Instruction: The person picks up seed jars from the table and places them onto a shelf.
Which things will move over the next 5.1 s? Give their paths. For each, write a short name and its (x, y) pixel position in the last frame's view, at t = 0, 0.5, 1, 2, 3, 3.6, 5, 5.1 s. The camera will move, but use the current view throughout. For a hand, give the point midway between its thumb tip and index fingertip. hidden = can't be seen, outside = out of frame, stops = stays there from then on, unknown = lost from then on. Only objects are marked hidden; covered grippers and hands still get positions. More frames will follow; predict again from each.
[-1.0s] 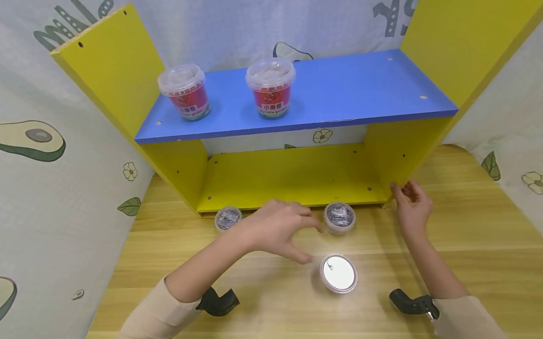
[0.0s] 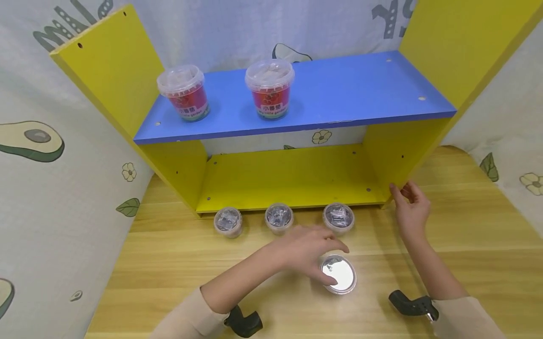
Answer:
clear lidded seed jar with red label: (338, 275) (339, 276) (339, 277) (339, 276) (339, 269) (339, 253) (352, 213) (353, 212)
left hand: (353, 270) (360, 282) (360, 286) (359, 285) (359, 275) (357, 258) (374, 220) (375, 218)

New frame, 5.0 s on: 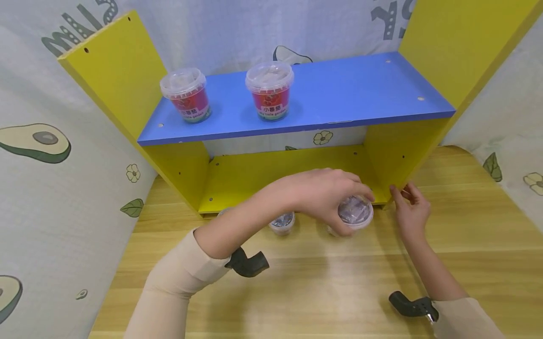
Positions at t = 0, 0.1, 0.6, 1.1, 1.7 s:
clear lidded seed jar with red label: (351, 213) (352, 211) (357, 202) (368, 176) (380, 148)
left hand: (374, 219) (375, 218) (379, 207) (392, 180) (410, 155)

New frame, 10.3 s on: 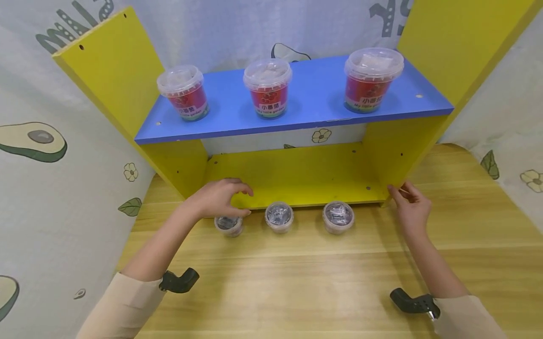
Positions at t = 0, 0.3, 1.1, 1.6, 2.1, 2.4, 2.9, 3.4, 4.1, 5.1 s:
small clear seed jar with foil packet: (229, 222) (229, 222) (230, 221) (230, 222) (229, 222) (229, 222) (229, 222) (227, 221) (226, 217) (213, 192)
left hand: (260, 206) (254, 212) (250, 224) (250, 224) (250, 224) (250, 224) (248, 224) (247, 224) (244, 218) (231, 192)

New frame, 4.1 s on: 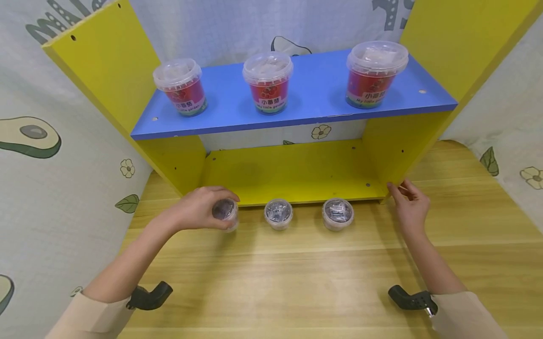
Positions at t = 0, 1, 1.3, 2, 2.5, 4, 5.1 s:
small clear seed jar with foil packet: (225, 214) (212, 189) (211, 184) (218, 181) stops
left hand: (243, 215) (229, 189) (229, 183) (235, 180) (235, 181) (236, 178) (248, 217)

